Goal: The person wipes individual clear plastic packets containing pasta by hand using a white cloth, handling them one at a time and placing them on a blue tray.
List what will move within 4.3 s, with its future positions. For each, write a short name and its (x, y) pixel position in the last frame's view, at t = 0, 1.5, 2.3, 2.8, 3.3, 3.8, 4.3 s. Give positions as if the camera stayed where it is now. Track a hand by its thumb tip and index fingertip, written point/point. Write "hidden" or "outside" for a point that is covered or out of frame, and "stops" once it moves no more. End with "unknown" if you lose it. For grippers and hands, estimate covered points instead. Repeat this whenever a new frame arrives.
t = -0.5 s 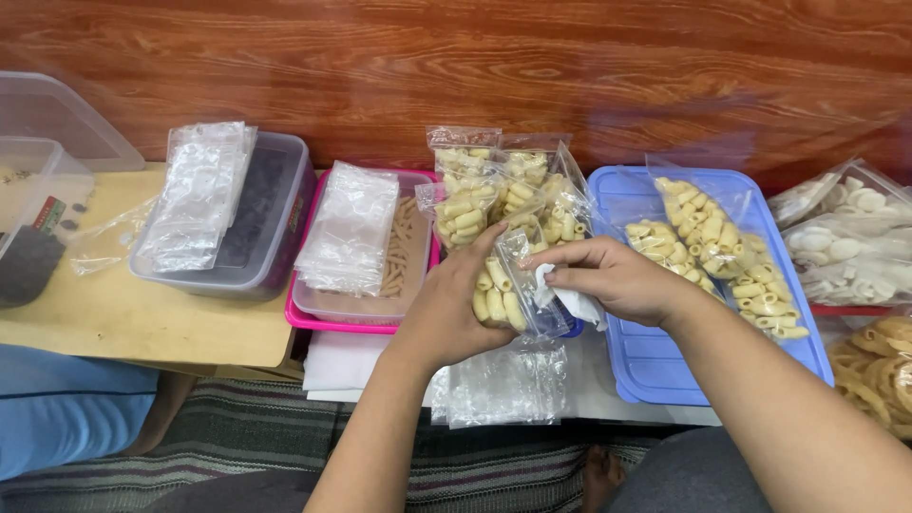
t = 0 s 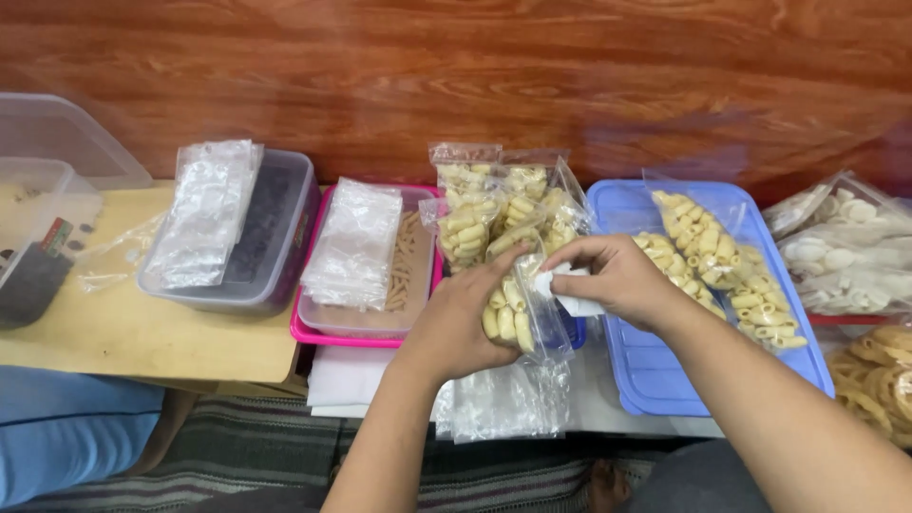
white cloth: (570, 291) (554, 265) (566, 288) (565, 301) stops
clear packet of tube pasta: (519, 308) (511, 293) (512, 292) (508, 288) stops
left hand: (523, 362)/(532, 243) (513, 335)/(513, 229) (548, 343)/(522, 229) (541, 338)/(514, 227) (537, 341)/(512, 227) stops
right hand: (549, 285)/(540, 261) (539, 256)/(536, 232) (548, 274)/(542, 272) (555, 296)/(541, 291) (552, 297)/(536, 293) stops

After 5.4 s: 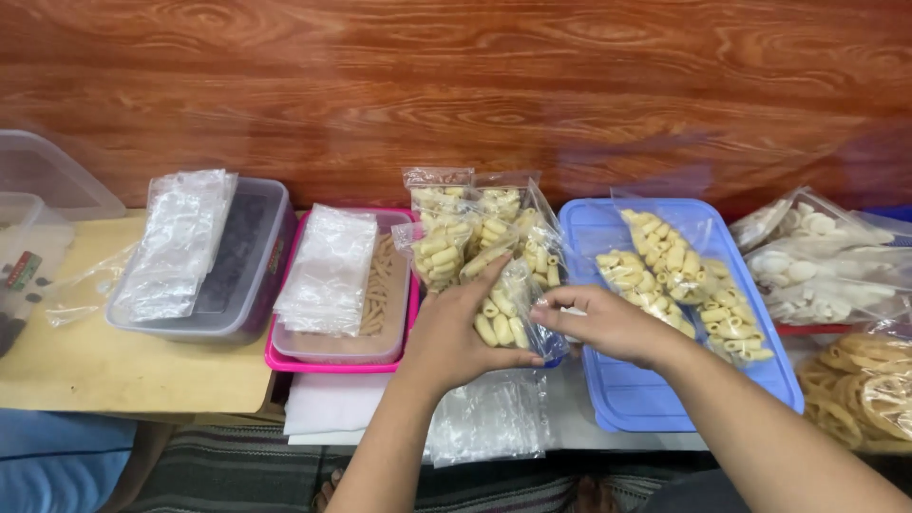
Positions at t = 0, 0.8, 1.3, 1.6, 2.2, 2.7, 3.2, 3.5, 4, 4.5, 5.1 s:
white cloth: (573, 312) (757, 268) (741, 265) (738, 266) (741, 265) (582, 280) (574, 270) (570, 264) (563, 254) (550, 222) (481, 243)
clear packet of tube pasta: (509, 313) (693, 202) (669, 208) stops
clear packet of tube pasta: hidden (537, 280) (537, 280) (537, 280) (537, 280) (537, 280) (519, 296) (513, 286) (504, 312) (466, 303) (457, 311)
left hand: (539, 373)/(509, 257) (555, 275)/(516, 223) (550, 279)/(522, 243) (537, 276)/(517, 244) (516, 265)/(496, 235) (453, 291)/(461, 290) (476, 314)/(472, 283) (493, 297)/(475, 258) (519, 299)/(507, 280) (494, 248)/(501, 257) (470, 245)/(488, 286)
right hand: (528, 311)/(527, 325) (761, 230)/(756, 234) (742, 229)/(736, 228) (744, 221)/(746, 235) (747, 216)/(765, 230) (537, 279)/(557, 274) (529, 289)/(537, 299) (546, 273)/(541, 275) (524, 248)/(522, 255) (546, 237)/(540, 184) (498, 260)/(489, 207)

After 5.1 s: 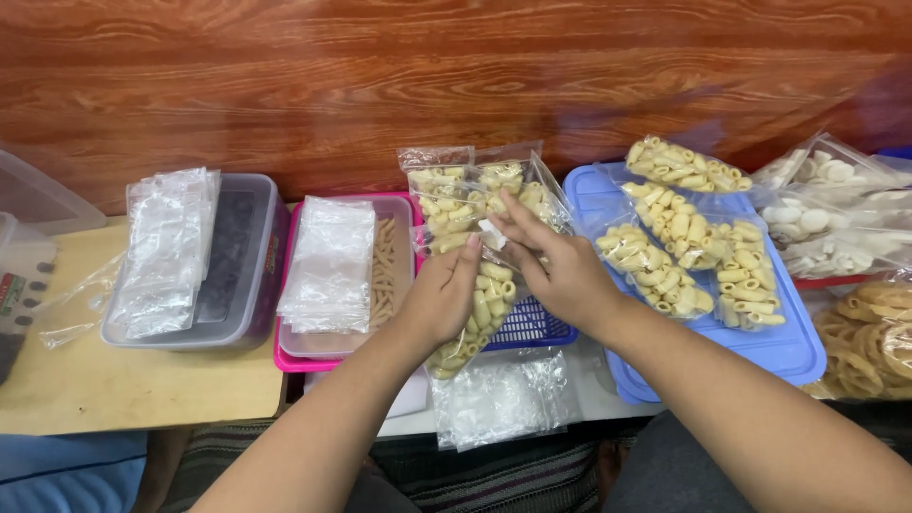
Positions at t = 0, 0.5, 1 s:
white cloth: (493, 234) (512, 252) (520, 259)
left hand: (481, 236)/(501, 275) (487, 238)/(491, 287) (484, 237)/(469, 297)
right hand: (512, 249)/(499, 194) (517, 244)/(507, 229) (502, 255)/(491, 248)

